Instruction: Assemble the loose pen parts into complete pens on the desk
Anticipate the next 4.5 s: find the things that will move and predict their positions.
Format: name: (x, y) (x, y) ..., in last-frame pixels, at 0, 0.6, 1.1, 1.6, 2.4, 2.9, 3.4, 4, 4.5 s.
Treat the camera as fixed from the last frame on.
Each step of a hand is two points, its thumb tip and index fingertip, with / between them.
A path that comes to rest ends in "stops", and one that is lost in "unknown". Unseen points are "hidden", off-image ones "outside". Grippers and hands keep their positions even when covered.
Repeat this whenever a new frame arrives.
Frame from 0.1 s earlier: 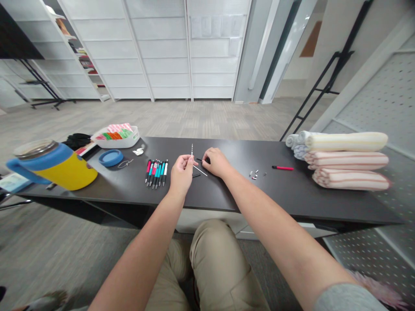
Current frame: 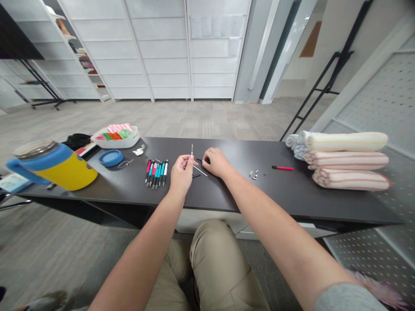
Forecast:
white pen barrel with refill: (192, 155) (191, 155) (190, 155) (193, 156) (201, 162) (197, 166) stops
thin black pen front tube: (199, 160) (198, 159) (199, 156) (200, 155) (216, 144) (209, 151) (209, 160) (206, 166) hidden
left hand: (193, 157)/(193, 158) (192, 157)/(192, 158) (192, 158)/(192, 158) (195, 158)/(194, 158) (203, 163)/(202, 161) (203, 164)/(202, 162) (204, 165)/(204, 163) (204, 169)/(203, 166) (204, 168)/(204, 168)
right hand: (203, 161)/(203, 161) (203, 160)/(203, 161) (203, 157)/(203, 158) (201, 158)/(199, 156) (214, 145)/(213, 145) (207, 153)/(207, 153) (207, 163)/(206, 162) (205, 164)/(208, 174) (205, 163)/(210, 173)

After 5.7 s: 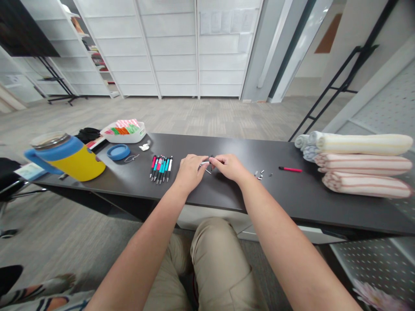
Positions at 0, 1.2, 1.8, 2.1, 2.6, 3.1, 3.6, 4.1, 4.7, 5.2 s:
white pen barrel with refill: (204, 163) (198, 161) (198, 161) (197, 160) (201, 162) (195, 158) (197, 161) (199, 163) stops
black rubber pen grip: (213, 158) (213, 158) (215, 155) (218, 148) (214, 154) (214, 148) (213, 149) (212, 152) (209, 155) (207, 156)
left hand: (208, 166)/(208, 161) (203, 163)/(202, 161) (202, 162)/(203, 160) (201, 160)/(203, 160) (205, 164)/(205, 165) (199, 159)/(199, 158) (201, 161)/(202, 160) (204, 163)/(204, 162) stops
right hand: (209, 160)/(213, 170) (221, 148)/(217, 155) (216, 155)/(217, 157) (217, 149)/(216, 147) (206, 158)/(206, 157) (214, 151)/(214, 148) (214, 152)/(211, 148) (214, 151)/(215, 147) (210, 156)/(212, 151) (208, 159)/(211, 152)

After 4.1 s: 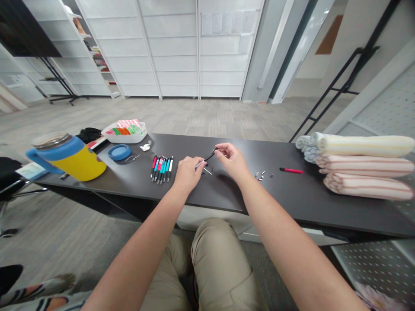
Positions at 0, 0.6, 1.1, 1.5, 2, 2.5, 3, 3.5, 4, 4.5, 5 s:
black rubber pen grip: (213, 153) (210, 155) (209, 156) (209, 155) (211, 157) (210, 157) (210, 159) (209, 160) (209, 160) (212, 158) (213, 161)
right hand: (215, 152)/(216, 148) (211, 156)/(213, 151) (209, 159)/(212, 153) (213, 155)/(214, 149) (216, 153)/(220, 147) (215, 155)/(221, 149) (215, 157)/(220, 150) (214, 159)/(218, 150) (213, 160)/(217, 151) (213, 158)/(212, 157) (212, 163)/(212, 161)

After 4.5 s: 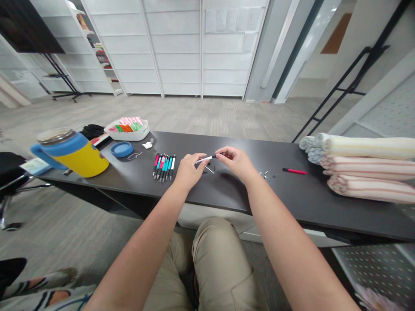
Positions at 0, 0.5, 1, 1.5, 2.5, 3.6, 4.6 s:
left hand: (207, 161)/(208, 158) (206, 163)/(207, 163) (204, 161)/(205, 163) (202, 160)/(203, 161) (203, 162)/(205, 164) stops
right hand: (216, 156)/(215, 155) (215, 162)/(215, 160) (215, 161)/(216, 156) (221, 157)/(221, 154) (219, 161)/(218, 157) (214, 165)/(214, 163) (217, 160)/(217, 157)

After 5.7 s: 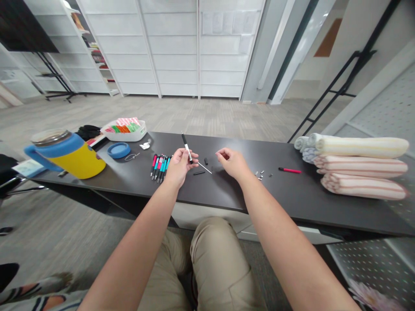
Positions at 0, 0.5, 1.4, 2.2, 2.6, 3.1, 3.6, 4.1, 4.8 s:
white pen barrel with refill: (187, 150) (189, 150) (193, 153) stops
black rubber pen grip: (184, 139) (187, 141) (188, 144) (189, 146) (187, 150) stops
small silver pen tip: hidden hidden (258, 175) (234, 175) (210, 167) (211, 167) (211, 166) stops
left hand: (189, 149)/(190, 153) (192, 151)/(192, 154) (198, 155)/(194, 153) stops
right hand: (217, 155)/(217, 157) (216, 162)/(214, 164) (263, 179)/(260, 175) (234, 176)/(234, 176) (209, 168)/(210, 167) (211, 167)/(215, 167) (211, 167)/(213, 166) (210, 168)/(209, 168) (209, 168)/(206, 172)

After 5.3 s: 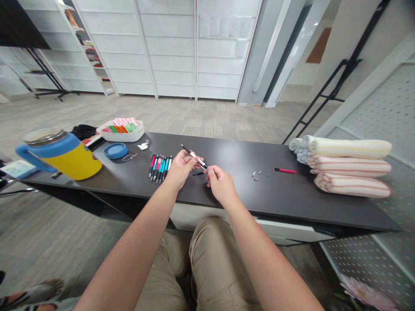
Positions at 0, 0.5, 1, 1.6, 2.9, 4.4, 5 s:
white pen barrel with refill: (194, 155) (194, 156) (194, 155) (194, 154) (209, 168) stops
black rubber pen grip: (187, 149) (187, 150) (187, 149) (187, 148) (207, 160) (219, 166) (219, 168)
tiny metal pen part: (268, 176) (268, 176) (268, 176) (268, 176) (264, 176) (226, 166) (226, 168)
left hand: (199, 158)/(194, 156) (199, 158)/(194, 156) (199, 157)/(193, 155) (198, 157)/(194, 153) (211, 170)/(211, 168) stops
right hand: (209, 168)/(204, 174) (207, 169)/(205, 173) (208, 169)/(205, 174) (211, 168)/(207, 174) (266, 176)/(267, 177) (226, 167)/(225, 167) (226, 166)/(225, 176)

